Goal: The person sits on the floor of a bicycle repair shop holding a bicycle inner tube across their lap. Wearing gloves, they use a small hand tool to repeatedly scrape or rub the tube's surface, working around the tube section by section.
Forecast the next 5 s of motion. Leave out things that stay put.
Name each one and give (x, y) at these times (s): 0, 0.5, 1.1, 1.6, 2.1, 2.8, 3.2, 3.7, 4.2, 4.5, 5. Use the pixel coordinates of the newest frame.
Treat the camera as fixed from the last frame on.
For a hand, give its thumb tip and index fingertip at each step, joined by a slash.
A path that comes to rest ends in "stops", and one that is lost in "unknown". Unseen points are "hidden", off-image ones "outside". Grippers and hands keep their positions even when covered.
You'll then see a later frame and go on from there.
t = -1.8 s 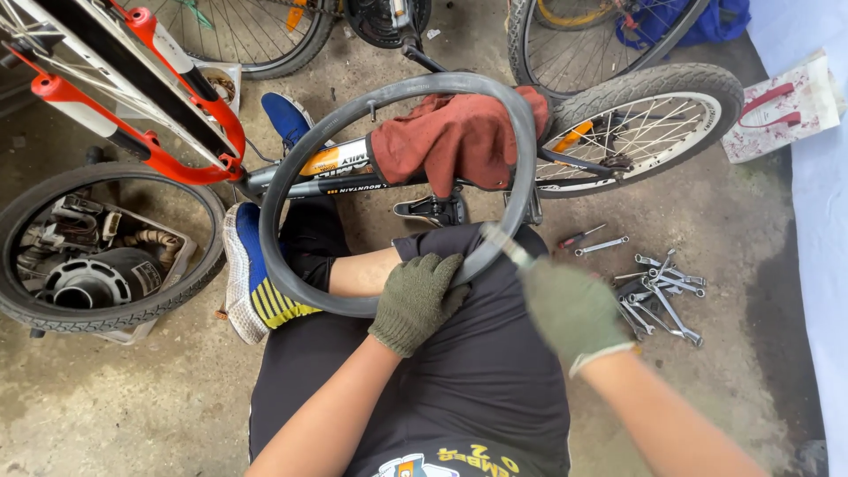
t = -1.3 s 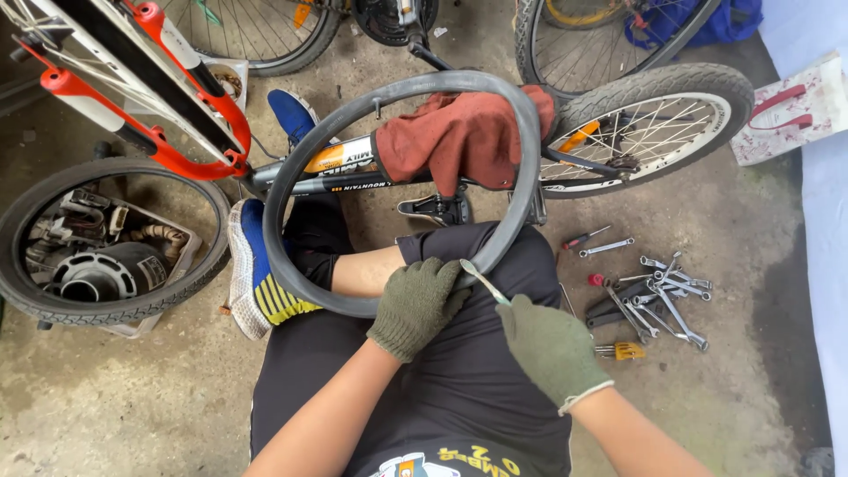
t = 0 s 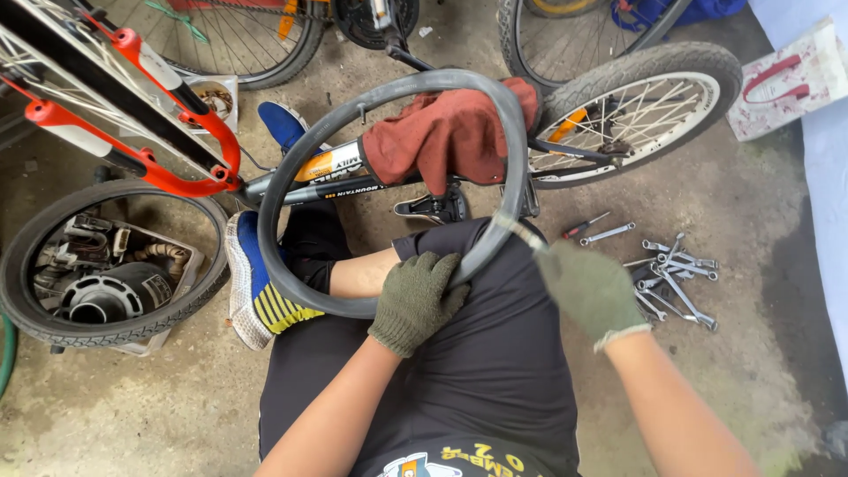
gray bicycle inner tube: (515, 178) (514, 178) (516, 176) (520, 175) (519, 175) (514, 172) (510, 170) (508, 173) (498, 170) (494, 169) (486, 170)
small metal scraping tool: (522, 232) (530, 223) (487, 273) (544, 230) (474, 284) (495, 240) (488, 242) (489, 251) (483, 240) (499, 223) (533, 195)
left hand: (466, 290)/(457, 258) (466, 287)/(457, 256) (464, 287)/(456, 254) (464, 290)/(467, 250) (447, 259)/(471, 246) (440, 255)/(471, 250) (434, 248)/(475, 247) (433, 242)/(478, 265) (450, 280)/(474, 254) (463, 315)/(467, 264) (435, 319)/(437, 264)
right hand: (519, 296)/(537, 300) (537, 274)/(552, 262) (517, 291)/(531, 287) (533, 262)/(536, 251) (490, 297)/(487, 281) (494, 267)/(494, 258) (484, 272)/(487, 260) (485, 280)/(486, 269) (478, 267)/(482, 254) (504, 255)/(510, 246) (521, 235)/(515, 229)

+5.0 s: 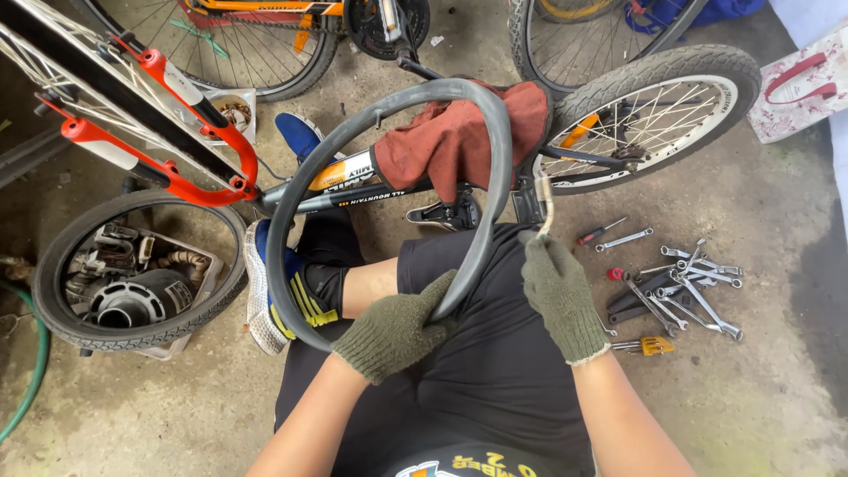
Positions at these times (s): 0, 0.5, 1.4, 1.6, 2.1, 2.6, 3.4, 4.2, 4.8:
gray bicycle inner tube: (500, 182) (503, 186) (512, 199) (511, 198) (507, 195) stops
small metal scraping tool: (547, 207) (538, 179) (507, 255) (501, 302) (521, 286) (517, 274) (517, 277) (521, 261) (492, 307)
left hand: (448, 331)/(451, 275) (449, 323)/(451, 270) (496, 330)/(491, 275) (478, 339)/(488, 295) (477, 335)/(484, 293) (488, 330)/(481, 294) (490, 333)/(482, 292) (486, 329)/(480, 291) (480, 328)/(475, 290)
right hand: (535, 246)/(529, 240) (501, 216)/(507, 226) (515, 289)/(518, 270) (529, 328)/(528, 309) (543, 321)/(544, 315) (542, 309)/(548, 299) (541, 313)/(545, 302) (542, 290)/(549, 292) (522, 328)/(534, 331)

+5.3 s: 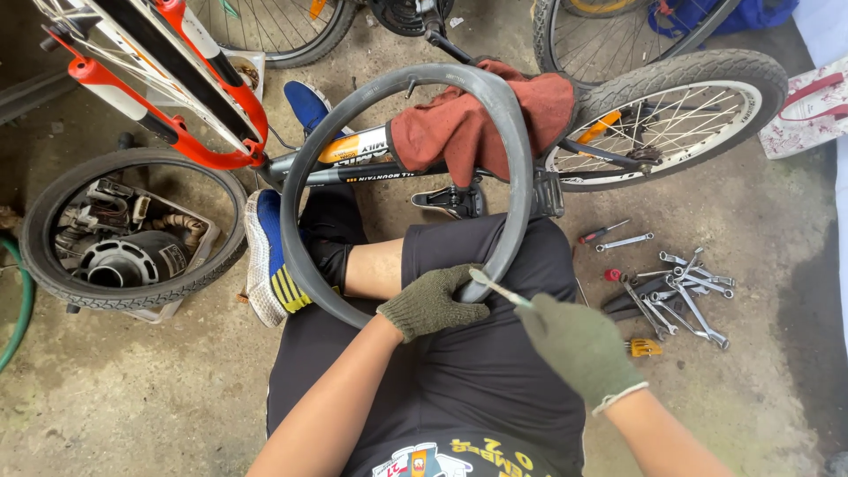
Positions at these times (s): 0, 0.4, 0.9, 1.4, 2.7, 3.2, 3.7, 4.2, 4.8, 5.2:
small metal scraping tool: (501, 290) (496, 297) (524, 272) (537, 240) (537, 228) (533, 233) (523, 250) (506, 275) (511, 276) (504, 291)
left hand: (491, 313)/(483, 270) (477, 316)/(460, 282) (477, 319)/(459, 285) (473, 314)/(457, 287) (473, 315)/(458, 286) (474, 314)/(457, 288) (472, 313)/(457, 287) (472, 315)/(456, 289) (464, 313)/(456, 289) (485, 308)/(465, 286)
right hand: (530, 312)/(543, 314) (532, 314)/(546, 327) (550, 308)/(563, 306) (559, 278)/(570, 282) (559, 257)/(579, 270) (553, 271)/(575, 281) (554, 280)/(567, 277) (540, 299)/(558, 305) (541, 300)/(559, 308) (544, 329)/(552, 326)

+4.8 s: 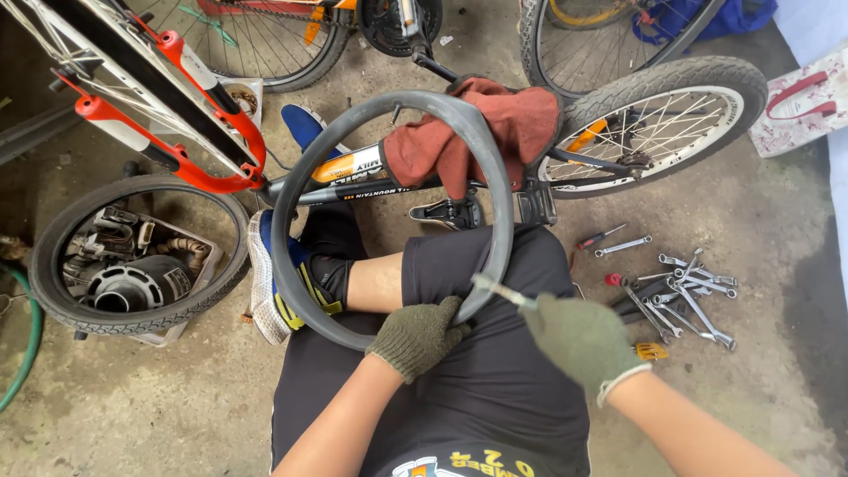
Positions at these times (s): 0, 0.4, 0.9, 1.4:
small metal scraping tool: (504, 291) (497, 307) (510, 288) (521, 257)
left hand: (459, 330)/(451, 306) (479, 324)/(459, 303) stops
right hand: (534, 314)/(553, 320) (538, 342)/(546, 339) (537, 308)/(559, 319) (542, 285)/(567, 295)

